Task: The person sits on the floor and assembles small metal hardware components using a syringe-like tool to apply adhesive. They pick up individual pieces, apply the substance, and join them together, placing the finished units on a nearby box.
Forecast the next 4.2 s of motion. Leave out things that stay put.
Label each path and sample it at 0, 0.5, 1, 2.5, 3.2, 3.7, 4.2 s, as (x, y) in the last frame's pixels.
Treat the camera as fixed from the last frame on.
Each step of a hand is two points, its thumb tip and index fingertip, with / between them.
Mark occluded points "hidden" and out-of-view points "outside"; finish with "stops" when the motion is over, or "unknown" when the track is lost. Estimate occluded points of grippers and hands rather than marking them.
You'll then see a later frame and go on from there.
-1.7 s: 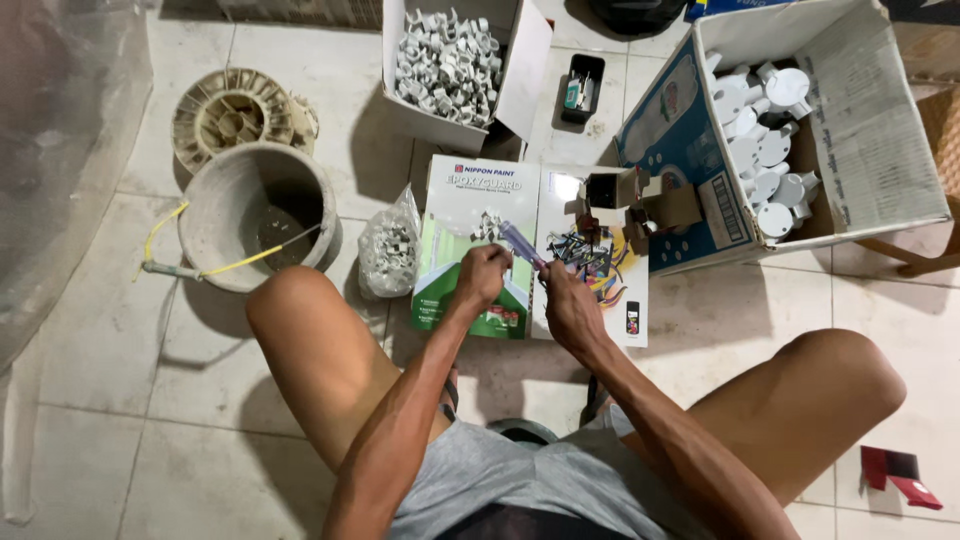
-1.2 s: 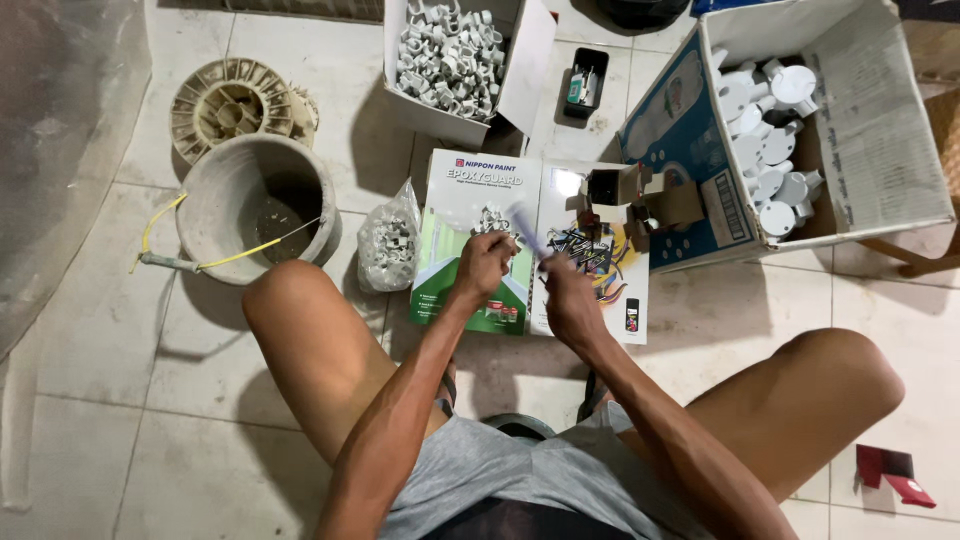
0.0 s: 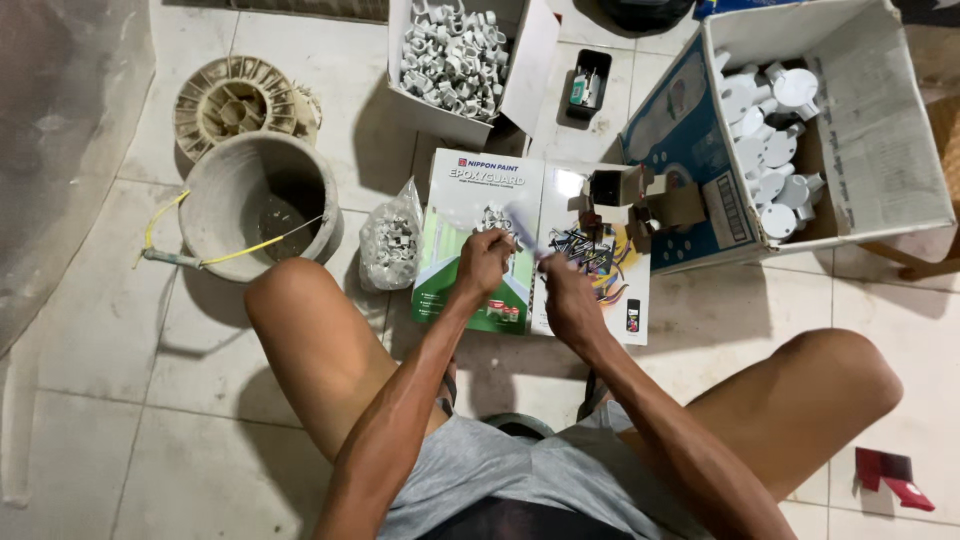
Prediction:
screwdriver with translucent purple handle: (533, 245) (556, 244) (548, 231) hidden (534, 281) stops
white plastic cable clip: (507, 240) (512, 239) (508, 243) (521, 259) hidden hidden hidden
left hand: (509, 242)/(515, 253) (512, 244)/(518, 257) (509, 252)/(515, 258) (524, 242)/(521, 259) (488, 248)/(488, 253) (494, 247)/(505, 217) (502, 255)/(510, 238)
right hand: (551, 277)/(543, 273) (560, 264)/(550, 267) (562, 261)/(555, 265) (513, 267)/(518, 253) (509, 191)/(518, 176) (581, 276)/(583, 268) (558, 299)/(560, 287)

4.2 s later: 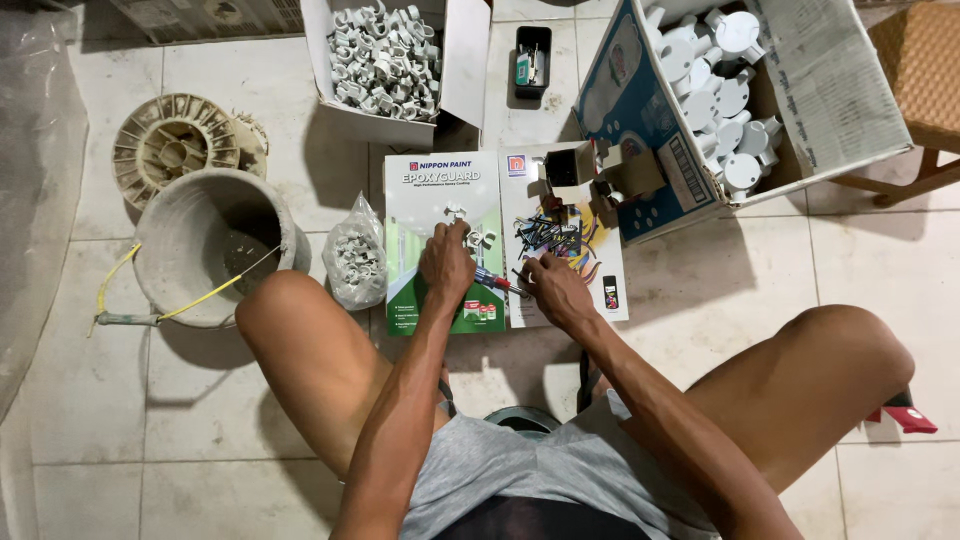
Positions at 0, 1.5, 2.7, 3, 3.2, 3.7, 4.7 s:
screwdriver with translucent purple handle: (499, 282) (499, 282) (499, 282) (499, 282) (499, 282) (499, 282) (520, 258)
white plastic cable clip: hidden (498, 250) (507, 249) (504, 249) (506, 251) (495, 253) (465, 235)
small dark nail: hidden (508, 250) (513, 247) (510, 249) (507, 250) (502, 252) (470, 228)
left hand: (464, 254)/(469, 236) (496, 251)/(498, 250) (509, 251)/(516, 243) (500, 247)/(512, 252) (501, 247)/(511, 255) (487, 243)/(501, 251) (467, 236)/(478, 246)
right hand: (527, 289)/(527, 277) (514, 260)/(508, 250) (512, 257)/(508, 238) (505, 266)/(504, 242) (506, 262)/(505, 241) (499, 261)/(506, 245) (543, 280)/(541, 278)

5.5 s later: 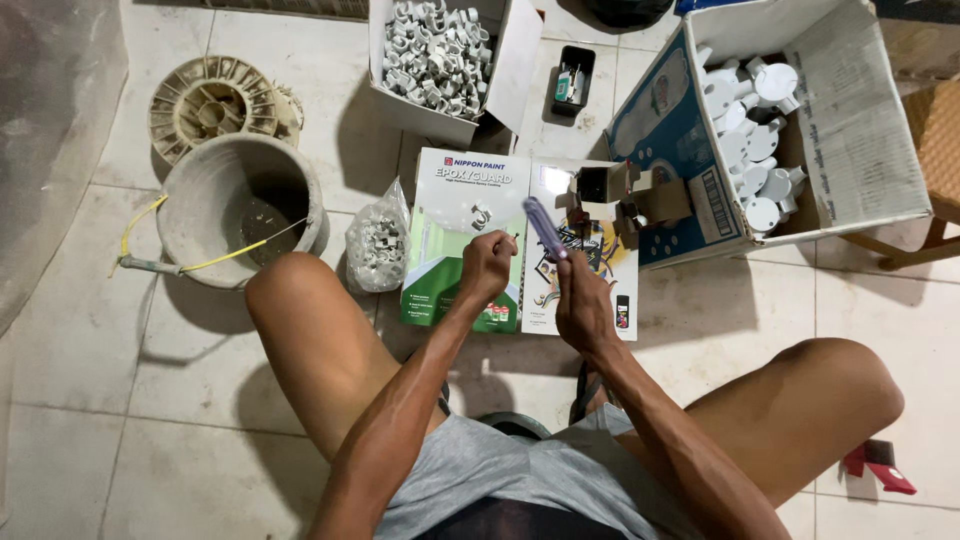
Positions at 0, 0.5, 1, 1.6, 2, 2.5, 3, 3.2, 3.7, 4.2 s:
screwdriver with translucent purple handle: (552, 240) (531, 255) (548, 244) (525, 280) (518, 277) stops
white plastic cable clip: (509, 241) (503, 245) (504, 241) (498, 236) (507, 237) (503, 237) (475, 136) hidden hidden hidden
left hand: (508, 242)/(515, 255) (505, 248)/(514, 259) (507, 240)/(511, 253) (483, 205)/(510, 232) (497, 212)/(515, 244) (507, 222)/(496, 243) (469, 243)/(468, 249) (468, 245)/(470, 248) (471, 265)/(467, 252) (482, 258)/(475, 238)
right hand: (564, 267)/(554, 270) (542, 274)/(542, 282) (561, 269)/(540, 266) (533, 283)/(537, 287) (535, 244)/(530, 245) (504, 253)/(506, 245) (481, 151)/(492, 155) (480, 160)/(492, 154) (580, 276)/(581, 266) (562, 270)/(576, 271)

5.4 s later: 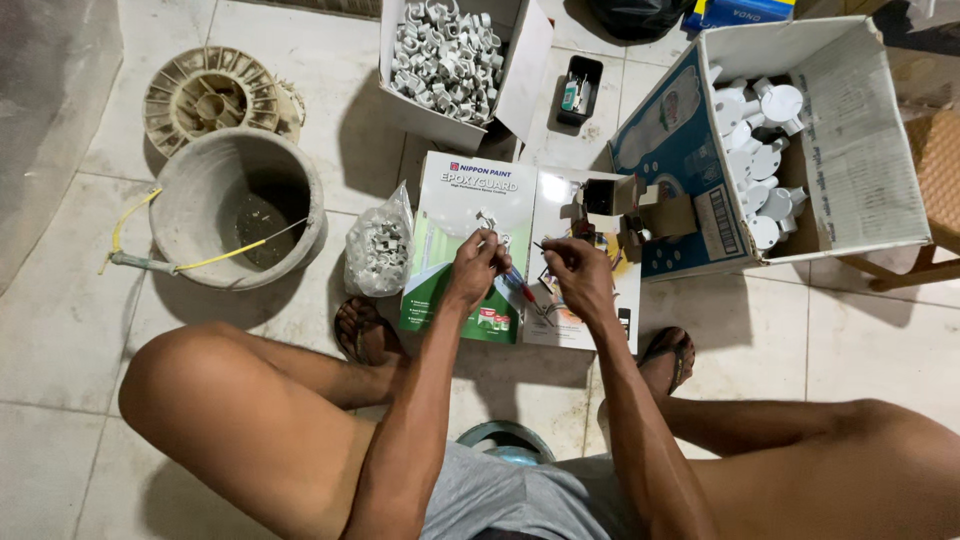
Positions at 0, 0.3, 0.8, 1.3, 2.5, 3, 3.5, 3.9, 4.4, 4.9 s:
screwdriver with translucent purple handle: (523, 289) (523, 289) (523, 289) (523, 289) (523, 289) (515, 284) (535, 240) (525, 242) (516, 253) (538, 239)
white plastic cable clip: (498, 243) (505, 243) (512, 245) (519, 247) (522, 254) (494, 250) (492, 240) (498, 247) stops
small dark nail: (537, 245) (518, 240) (520, 240) (524, 242) hidden hidden hidden hidden hidden hidden
left hand: (493, 235)/(498, 240) (503, 237)/(508, 242) (507, 238)/(510, 240) (519, 249)/(517, 243) (519, 256)/(523, 257) (496, 249)/(501, 255) (489, 239)/(495, 252) (499, 245)/(504, 254) stops
right hand: (545, 256)/(539, 244) (528, 252)/(522, 243) (528, 250)/(520, 241) (524, 259)/(519, 236) (520, 263)/(519, 239) (514, 297)/(530, 273) (546, 261)/(541, 244) (535, 264)/(528, 245) (523, 277)/(519, 271) (547, 265)/(538, 244)

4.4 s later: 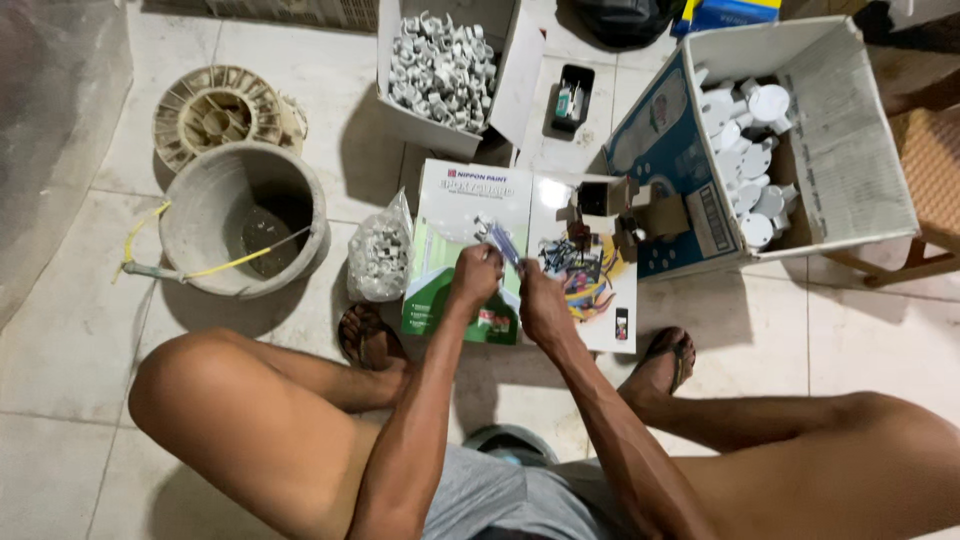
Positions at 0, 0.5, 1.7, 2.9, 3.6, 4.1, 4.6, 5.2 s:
screwdriver with translucent purple handle: (513, 256) (533, 242) (516, 292) stops
white plastic cable clip: (494, 252) (497, 254) (494, 241) (524, 265) hidden hidden hidden hidden
left hand: (501, 253)/(507, 264) (499, 251)/(500, 261) (481, 231)/(483, 240) (518, 261)/(511, 259) (473, 246)/(478, 248) (501, 245)/(502, 238) (512, 254)/(503, 237) (515, 252)/(513, 237)
right hand: (520, 280)/(517, 275) (542, 266)/(533, 247) (533, 279)/(527, 273) (530, 254)/(529, 253) (503, 136)/(510, 128) (607, 255)/(607, 251) (583, 277)/(586, 267) (579, 271)/(577, 262)

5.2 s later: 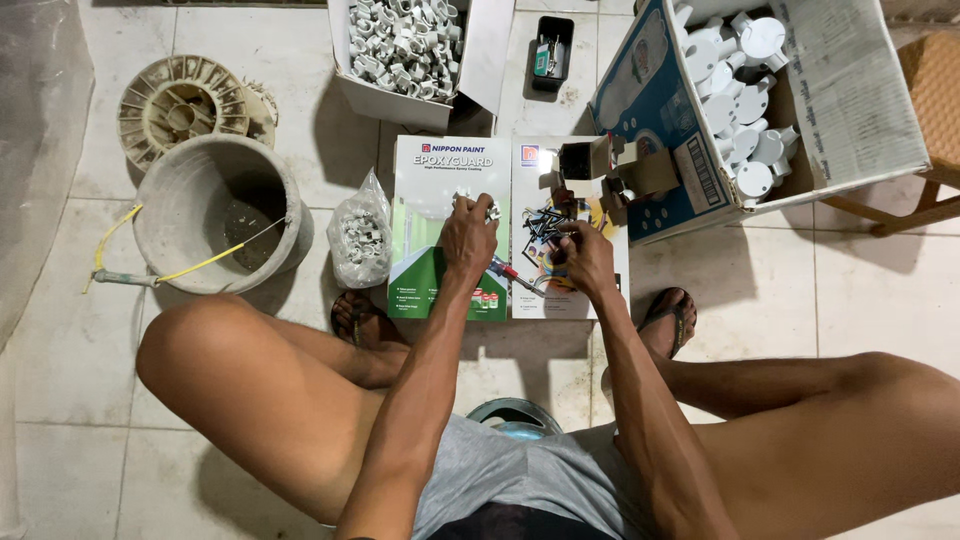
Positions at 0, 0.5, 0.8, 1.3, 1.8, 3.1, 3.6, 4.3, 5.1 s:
screwdriver with translucent purple handle: (507, 272) (507, 272) (507, 272) (507, 272) (507, 272) (507, 272) (507, 272) (493, 268) (492, 214)
white plastic cable clip: (494, 212) (487, 218) (479, 221) (478, 226) (488, 227) (493, 226) (496, 228) (468, 224) (464, 225)
small dark nail: hidden hidden hidden (498, 225) (494, 228) (497, 230) (489, 228) (478, 226) hidden
left hand: (494, 225)/(490, 210) (499, 223)/(487, 214) (484, 218)/(477, 218) (479, 216)/(477, 215) (489, 217)/(488, 218) (492, 219)/(490, 215) (497, 218)/(498, 219) (463, 217)/(476, 226) (458, 228)/(471, 234)
right hand: (562, 240)/(560, 231) (547, 241)/(544, 225) (531, 237)/(531, 231) (511, 220)/(509, 216) (507, 212)/(507, 210) (504, 219)/(507, 213) (501, 230)/(500, 217) (500, 273)/(499, 263) (495, 228)/(494, 223)

